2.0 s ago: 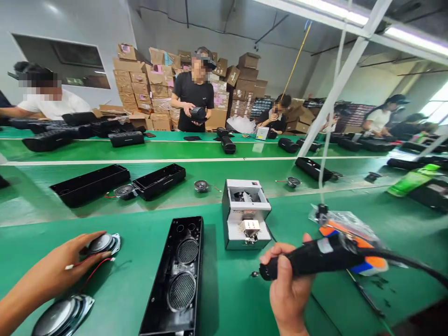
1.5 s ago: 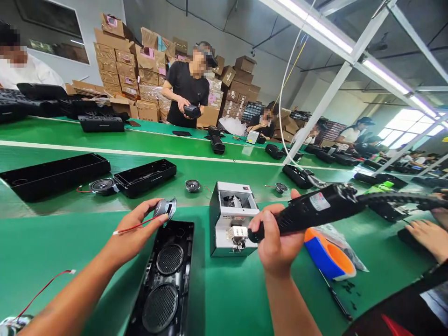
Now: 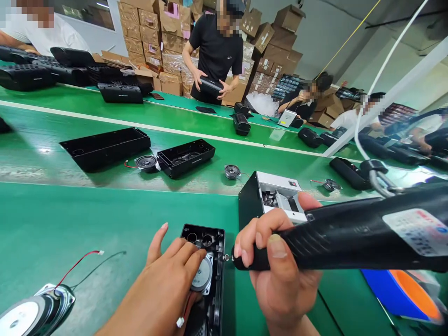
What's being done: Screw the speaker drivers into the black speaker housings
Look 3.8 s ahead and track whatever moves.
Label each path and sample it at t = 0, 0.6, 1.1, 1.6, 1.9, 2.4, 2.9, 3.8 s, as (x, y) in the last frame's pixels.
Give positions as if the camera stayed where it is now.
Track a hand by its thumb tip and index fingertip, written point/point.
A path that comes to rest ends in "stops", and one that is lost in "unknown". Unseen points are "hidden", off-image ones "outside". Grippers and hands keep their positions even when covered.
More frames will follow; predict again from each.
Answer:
black electric screwdriver: (357, 238) (308, 221) (295, 227) (301, 264) (292, 246) (269, 218) (271, 217) outside
left hand: (188, 292)/(212, 264) (191, 282)/(210, 261) (188, 283)/(209, 259) (186, 284)/(210, 260) (189, 282)/(209, 260) (189, 281)/(209, 263) (188, 284)/(211, 270) (194, 283)/(214, 257)
right hand: (276, 229)/(304, 195) (240, 225)/(261, 200) (227, 234)/(251, 204) (219, 252)/(231, 230) (214, 249)/(224, 235) (210, 238)/(233, 216) (209, 241)/(229, 233) (358, 237)/outside

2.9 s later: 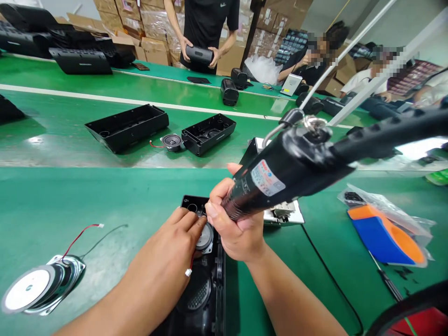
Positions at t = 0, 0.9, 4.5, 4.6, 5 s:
black electric screwdriver: (270, 177) hidden (402, 276) (404, 279) (417, 294)
silver speaker driver with wire: (42, 286) (42, 286) hidden outside (211, 319)
left hand: (189, 249)/(211, 237) (195, 248)/(214, 225) unknown
right hand: (203, 207)/(223, 197) (368, 188)/outside (316, 247)/(349, 230) (318, 249)/(351, 232) (320, 254)/(352, 238)

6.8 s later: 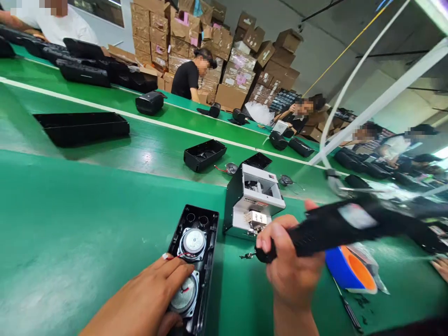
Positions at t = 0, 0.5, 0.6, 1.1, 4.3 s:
black electric screwdriver: (333, 229) (322, 281) (320, 280) (313, 273) (305, 325)
left hand: (162, 312)/(197, 275) (192, 292)/(207, 287) (190, 289)/(204, 298) (179, 322)/(199, 292) (179, 292)/(203, 278)
right hand: (273, 220)/(305, 198) (284, 264)/(309, 248) (280, 268)/(321, 230) (264, 258)/(304, 227) (261, 320)/outside

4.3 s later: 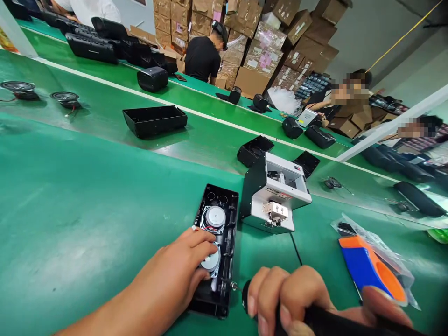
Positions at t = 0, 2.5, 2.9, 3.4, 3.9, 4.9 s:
black electric screwdriver: (343, 325) (292, 282) outside (398, 222) outside (347, 331)
black speaker housing: (214, 246) (214, 246) (210, 242) (205, 244) stops
silver speaker driver with wire: (214, 218) (214, 218) (218, 218) (194, 221) (195, 232) (195, 232)
silver speaker driver with wire: (209, 257) (209, 257) (207, 257) (212, 255) (226, 253) (225, 254)
left hand: (195, 267)/(218, 258) (204, 258)/(227, 252) (179, 237)/(210, 248) (190, 263)/(205, 258) (212, 284)/(221, 255) (211, 280)/(220, 254)
right hand: (288, 309)/(283, 324) (224, 291)/(242, 254) (358, 211)/outside (314, 209)/(355, 196) (314, 311)/(346, 313) (277, 299)/(319, 297)

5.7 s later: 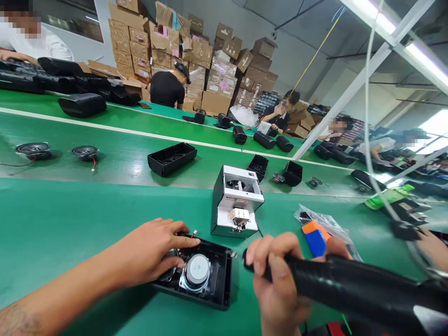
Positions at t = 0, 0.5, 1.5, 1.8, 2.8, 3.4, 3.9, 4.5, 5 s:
black electric screwdriver: (357, 289) (298, 203) (282, 274) (284, 269) (274, 236) (289, 252) (311, 201) (295, 269) (261, 236)
black speaker housing: (186, 268) (166, 278) (197, 292) (200, 291) (200, 291) (200, 291) (192, 283) (184, 275) (185, 274)
silver speaker driver with wire: (165, 269) (154, 285) (196, 322) (197, 321) (197, 321) (197, 321) (190, 302) (184, 286) (183, 287)
silver speaker driver with wire: (197, 271) (187, 266) (198, 265) (199, 264) (199, 264) (199, 264) (191, 252) (183, 242) (183, 243)
left hand: (174, 256)/(200, 247) (162, 261)/(172, 260) (182, 318)/(194, 262) (183, 317)/(195, 262) (187, 311)/(196, 261) (178, 300)/(187, 261) unknown
right hand: (276, 251)/(326, 237) (247, 206)/(266, 193) (232, 266)/(261, 241) (228, 260)/(252, 237) (211, 257)/(229, 229) (229, 249)/(243, 238) (255, 200)/(278, 187) (254, 254)/(279, 256) (214, 234)/(236, 213)

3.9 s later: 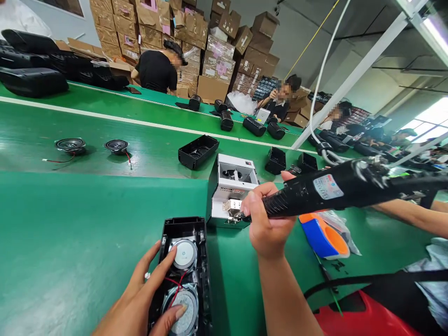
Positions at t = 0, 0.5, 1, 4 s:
black electric screwdriver: (315, 191) (298, 276) (257, 233) (257, 302)
black speaker housing: (183, 278) (176, 270) stops
silver speaker driver with wire: (182, 297) (176, 280) stops
silver speaker driver with wire: (183, 246) (175, 236) stops
right hand: (252, 191)/(278, 176) (248, 256)/(279, 257) (204, 230)/(229, 207) (211, 307)/(223, 327)

